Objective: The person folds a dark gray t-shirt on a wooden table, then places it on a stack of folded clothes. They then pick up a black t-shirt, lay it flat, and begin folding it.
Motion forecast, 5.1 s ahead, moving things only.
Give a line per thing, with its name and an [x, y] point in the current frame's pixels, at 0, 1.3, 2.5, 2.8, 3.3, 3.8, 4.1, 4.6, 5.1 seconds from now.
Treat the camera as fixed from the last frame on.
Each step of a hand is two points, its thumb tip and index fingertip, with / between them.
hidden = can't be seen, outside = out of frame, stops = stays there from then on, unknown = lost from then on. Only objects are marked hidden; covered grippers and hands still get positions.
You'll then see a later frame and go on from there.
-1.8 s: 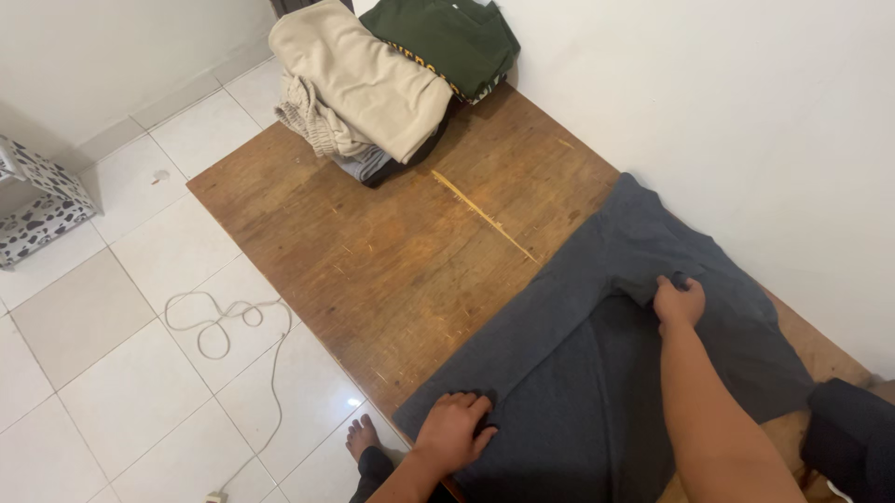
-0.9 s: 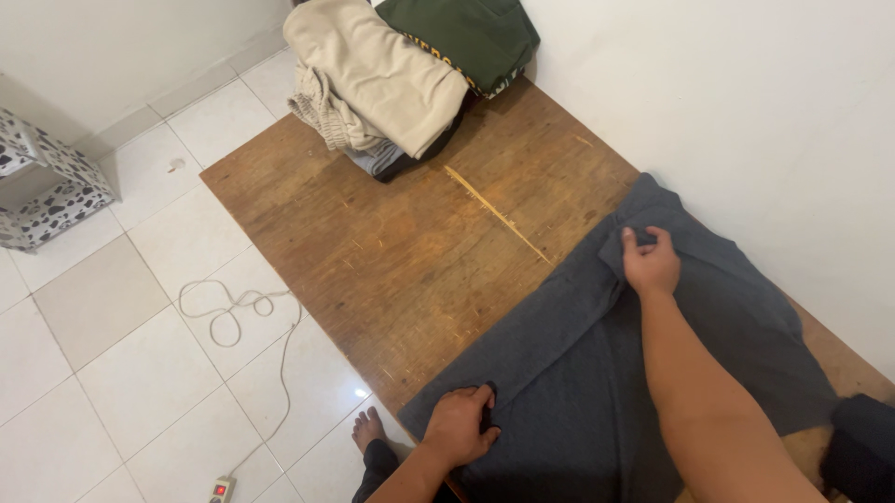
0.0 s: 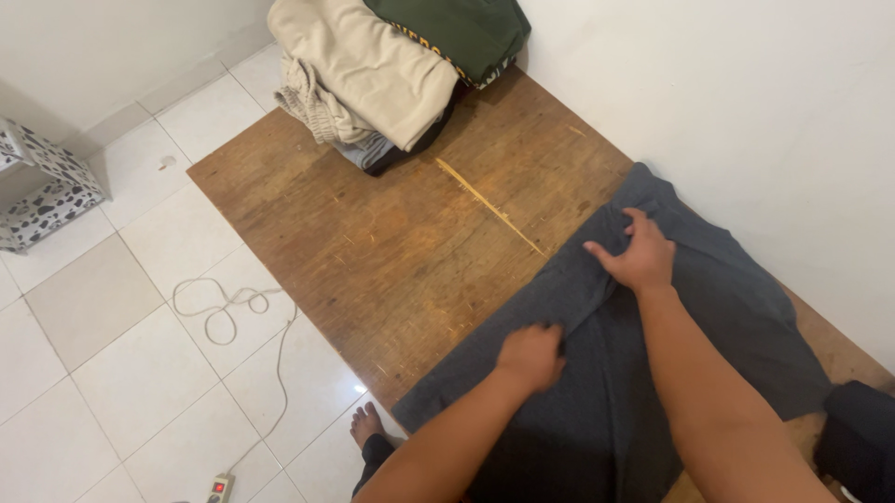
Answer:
dark gray t-shirt: [615, 363] [628, 336] [630, 337] [632, 339] [634, 339] [634, 336] [635, 334] [632, 321] [601, 355]
left hand: [560, 363]/[554, 339] [631, 282]/[603, 258] [654, 280]/[637, 260] [635, 256]/[628, 253] [643, 237]/[629, 248] [616, 233]/[612, 255] [612, 235]/[601, 247] [565, 298]/[556, 293] [473, 418]/[481, 389]
right hand: [591, 250]/[628, 216] [651, 217]/[658, 199] [668, 225]/[678, 218] [668, 224]/[679, 208] [693, 197]/[686, 201] [657, 183]/[664, 180] [661, 192]/[672, 186] [581, 341]/[595, 329] [486, 394]/[521, 378]

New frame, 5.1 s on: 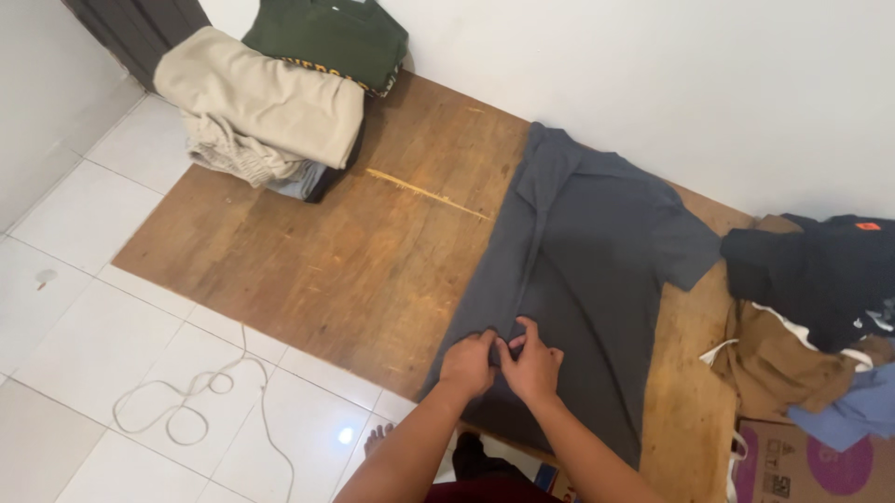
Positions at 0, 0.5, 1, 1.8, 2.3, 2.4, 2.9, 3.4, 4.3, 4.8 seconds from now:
dark gray t-shirt: [573, 272] [564, 294] [568, 305] [567, 306] [574, 308] [575, 309] [578, 313] [581, 316] [588, 298] [580, 285]
left hand: [495, 369]/[491, 343] [456, 419]/[465, 399] [454, 438]/[463, 407] [469, 445]/[458, 405] [488, 438]/[461, 392] [489, 426]/[460, 392] [481, 429]/[457, 418] [539, 418]/[543, 404] [623, 372]/[635, 338] [639, 293]/[660, 259]
right hand: [498, 344]/[519, 319] [474, 398]/[495, 378] [480, 403]/[484, 410] [473, 404]/[473, 411] [521, 413]/[527, 412] [554, 421]/[563, 422] [583, 466]/[624, 461] [580, 473]/[625, 462] [663, 408]/[680, 402] [691, 298]/[706, 301]

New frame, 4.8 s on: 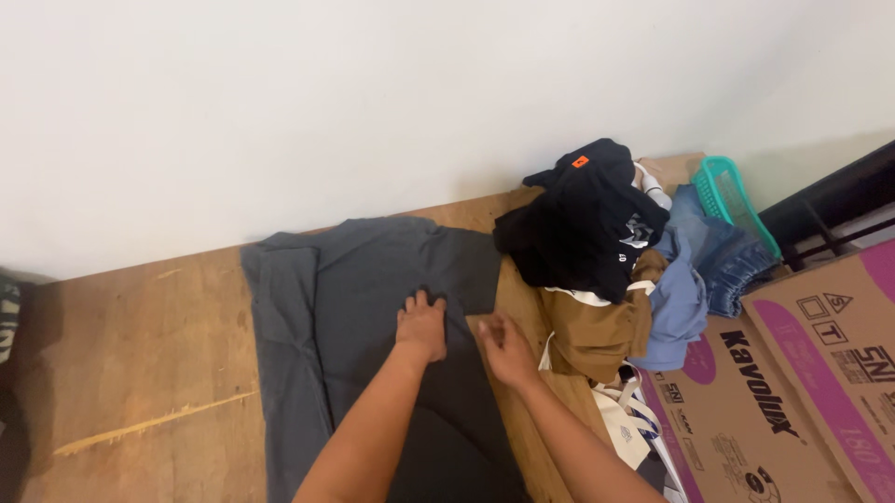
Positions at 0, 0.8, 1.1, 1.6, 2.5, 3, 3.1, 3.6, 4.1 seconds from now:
dark gray t-shirt: [378, 388] [371, 376] [367, 377] [364, 375] [362, 380] [360, 378] [357, 377] [357, 372] [354, 383]
left hand: [437, 354]/[437, 303] [436, 318]/[429, 264] [437, 322]/[427, 266] [436, 320]/[426, 267] [388, 256]/[382, 262] [355, 253]/[330, 258] [360, 266]/[331, 266] [347, 264]/[333, 265] [382, 312]/[336, 289]
right hand: [482, 327]/[501, 312] [471, 254]/[479, 270] [475, 246]/[472, 248] [433, 256]/[436, 236] [424, 328]/[428, 284] [395, 347]/[402, 308] [396, 347]/[403, 310] [401, 348]/[408, 317] [444, 419]/[455, 383]

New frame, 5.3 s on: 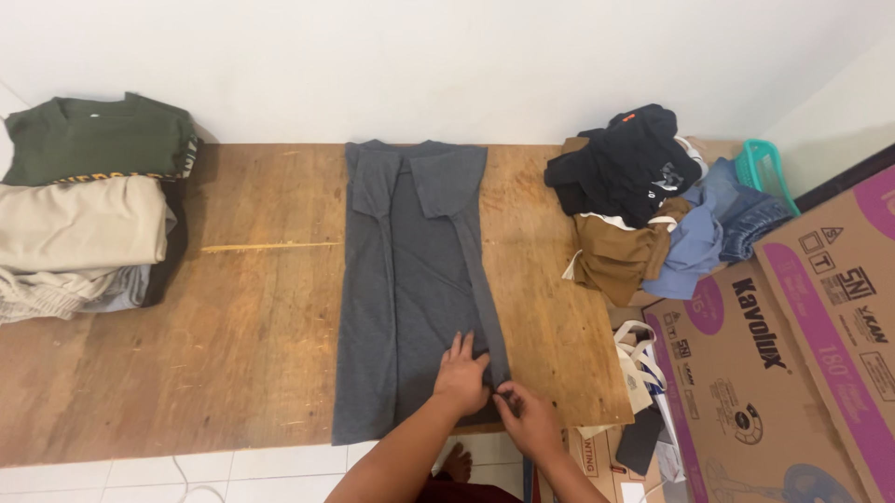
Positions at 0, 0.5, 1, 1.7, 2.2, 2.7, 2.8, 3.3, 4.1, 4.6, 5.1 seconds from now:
dark gray t-shirt: [421, 279] [412, 271] [414, 260] [417, 248] [411, 237] [403, 239] [404, 241] [403, 234] [404, 237] stops
left hand: [485, 388]/[486, 354] [455, 323]/[451, 315] [429, 227]/[421, 224] [430, 182]/[408, 180] [429, 158]/[419, 165] [398, 173]/[392, 173] [396, 170]/[392, 171] [406, 169]/[392, 168] [447, 169]/[442, 161] [447, 155]/[416, 160] [400, 163]/[372, 153]
right hand: [496, 399]/[500, 390] [475, 369]/[485, 385] [447, 286]/[453, 271] [434, 243]/[448, 215] [425, 217]/[435, 196] [422, 167]/[429, 152] [422, 171]/[433, 153] [434, 164]/[437, 150] [449, 157]/[456, 164] [441, 182]/[445, 172] [467, 336]/[479, 306]

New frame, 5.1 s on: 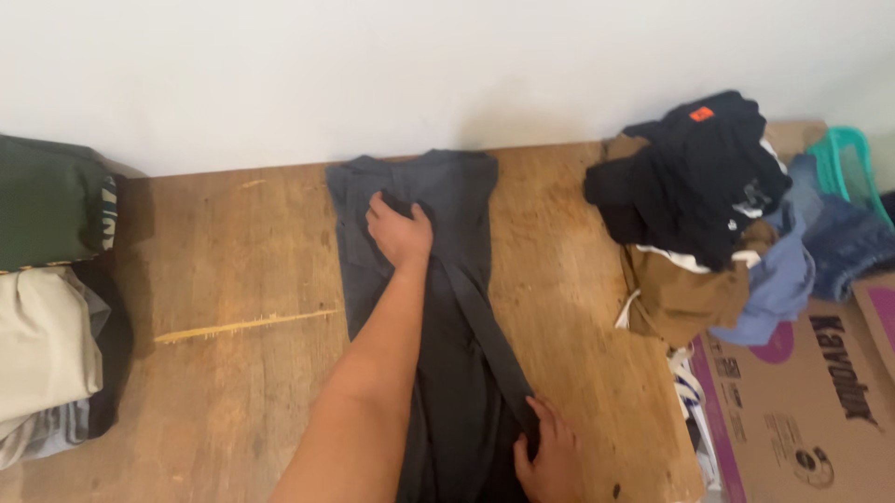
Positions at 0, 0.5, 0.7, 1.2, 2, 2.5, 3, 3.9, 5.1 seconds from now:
dark gray t-shirt: [431, 321] [439, 333] [438, 335] [431, 335] [423, 317] [423, 316] [424, 305] [422, 309] [411, 340]
left hand: [416, 208]/[377, 197] [427, 247]/[411, 249] [420, 238]/[408, 234] [441, 202]/[415, 203] [410, 196]/[389, 208] [402, 202]/[381, 209] [374, 198]/[360, 205] [480, 256]/[473, 231] [438, 475]/[424, 460]
right hand: [522, 437]/[534, 398] [527, 476]/[537, 473] [529, 480]/[536, 476] outside [453, 479]/[462, 480] [504, 226]/[502, 198] [469, 159]/[480, 150] [463, 199]/[472, 196] [450, 473]/[451, 454]

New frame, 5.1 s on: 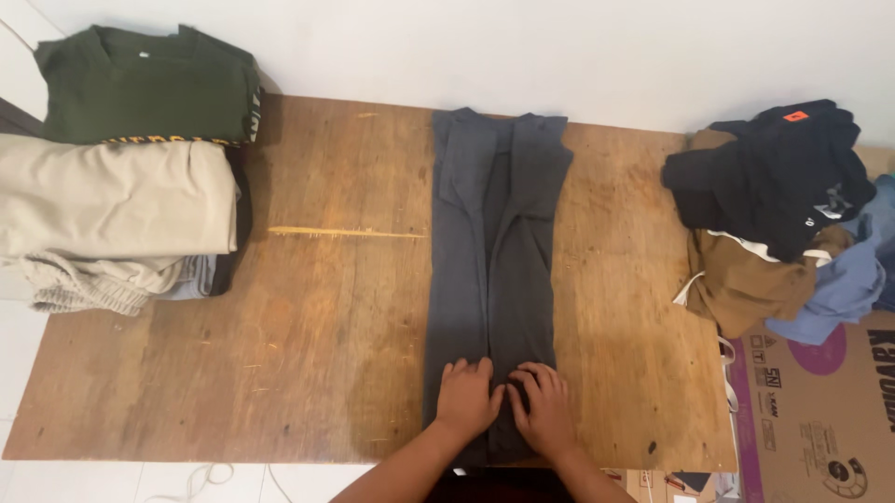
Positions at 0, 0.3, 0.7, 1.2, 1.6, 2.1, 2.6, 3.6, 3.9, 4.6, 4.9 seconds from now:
dark gray t-shirt: [494, 272] [503, 294] [503, 319] [507, 338] [501, 332] [494, 330] [493, 331] [493, 286] [495, 276] stops
left hand: [500, 392]/[488, 379] [509, 446]/[491, 412] [491, 488]/[463, 438] [472, 490]/[459, 466] [480, 492]/[472, 480] outside/[467, 479] outside/[438, 450] [491, 285]/[481, 285] [482, 236]/[459, 225] [505, 229]/[489, 217] [506, 235]/[487, 214]
right hand: [511, 392]/[515, 377] [520, 423]/[526, 403] [550, 476]/[571, 445] [566, 496]/[567, 473] [495, 485]/[505, 469] [496, 478]/[502, 478] [483, 477]/[495, 479] [511, 224]/[513, 225] [490, 173]/[492, 145] [499, 144]/[500, 146] [486, 159]/[496, 153]

